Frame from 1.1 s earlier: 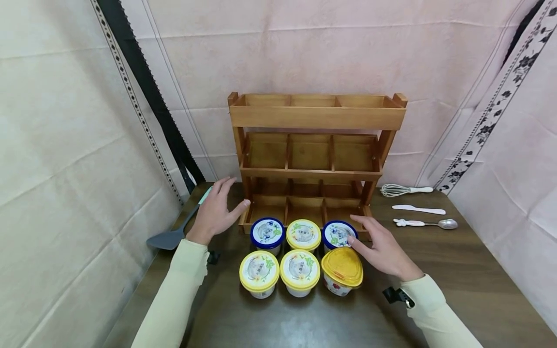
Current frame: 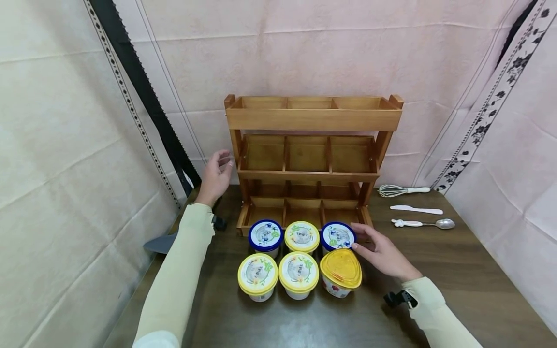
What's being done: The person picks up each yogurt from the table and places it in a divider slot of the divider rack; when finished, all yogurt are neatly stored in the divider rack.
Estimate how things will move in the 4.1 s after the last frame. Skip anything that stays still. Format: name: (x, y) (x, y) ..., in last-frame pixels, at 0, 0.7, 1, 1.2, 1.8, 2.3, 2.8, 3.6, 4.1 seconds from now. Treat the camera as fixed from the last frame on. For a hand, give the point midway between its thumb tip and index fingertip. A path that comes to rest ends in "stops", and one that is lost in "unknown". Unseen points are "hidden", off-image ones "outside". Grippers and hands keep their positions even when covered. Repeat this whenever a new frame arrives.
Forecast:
blue-lidded yogurt cup: (338, 240) (338, 240) (338, 240) (337, 239) (337, 240) (343, 235) (343, 230) (346, 210) (347, 210)
right hand: (348, 235) (345, 237) (343, 237) (343, 236) (342, 238) (349, 232) (350, 224) (353, 205) (354, 206)

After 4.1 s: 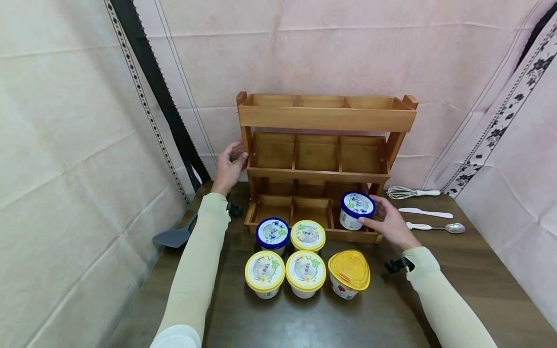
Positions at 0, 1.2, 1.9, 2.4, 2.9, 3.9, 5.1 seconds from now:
yogurt cup with golden triangular lid: (348, 274) (348, 274) (348, 274) (348, 274) (348, 274) (352, 256) (339, 211)
right hand: (363, 206) (361, 214) (358, 209) (349, 236) (351, 258) (355, 249) (343, 208)

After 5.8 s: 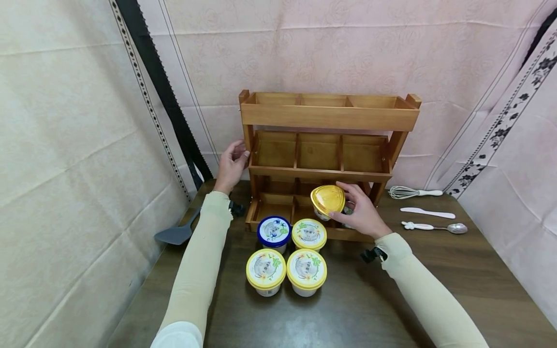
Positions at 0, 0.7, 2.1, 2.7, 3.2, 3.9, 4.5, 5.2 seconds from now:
yogurt cup with golden triangular lid: (327, 202) (315, 204) stops
right hand: (330, 198) (319, 199) (322, 202) (320, 220) (316, 231) (313, 235) stops

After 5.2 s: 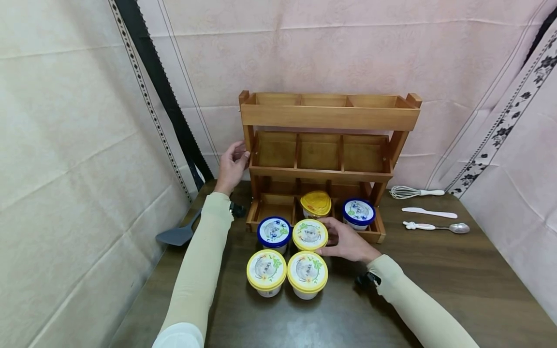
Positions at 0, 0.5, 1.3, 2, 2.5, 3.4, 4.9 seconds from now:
yellow-rimmed round yogurt cup: (310, 237) (311, 230) (299, 205) (286, 197) (278, 199) (274, 203) (275, 205)
right hand: (314, 236) (316, 228) (304, 204) (290, 195) (283, 196) (279, 201) (295, 208)

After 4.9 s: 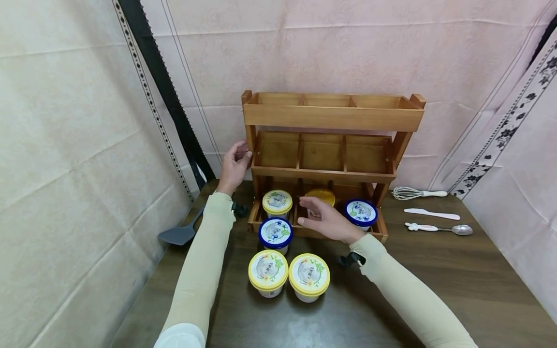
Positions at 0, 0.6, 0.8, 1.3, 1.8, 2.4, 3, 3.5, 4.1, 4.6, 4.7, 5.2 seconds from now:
yellow-rimmed round yogurt cup: (309, 277) (309, 277) (309, 277) (309, 277) (308, 279) (310, 271) (318, 252) (329, 226) (354, 184) (370, 156) (372, 155) (380, 153)
right hand: (297, 209) (304, 238) (306, 251) (314, 270) (310, 273) (313, 266) (322, 247) (334, 224) (358, 184) (374, 158) (376, 157) (383, 154)

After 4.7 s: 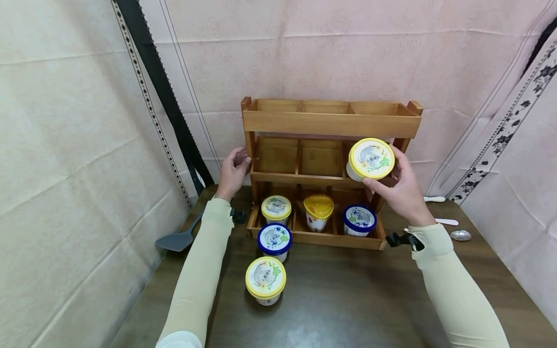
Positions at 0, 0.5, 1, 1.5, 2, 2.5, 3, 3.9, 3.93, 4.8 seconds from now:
right hand: (374, 162) (381, 160) (379, 161) (374, 162) (386, 167) (371, 190) (337, 215) (293, 259) (292, 261) (269, 279)

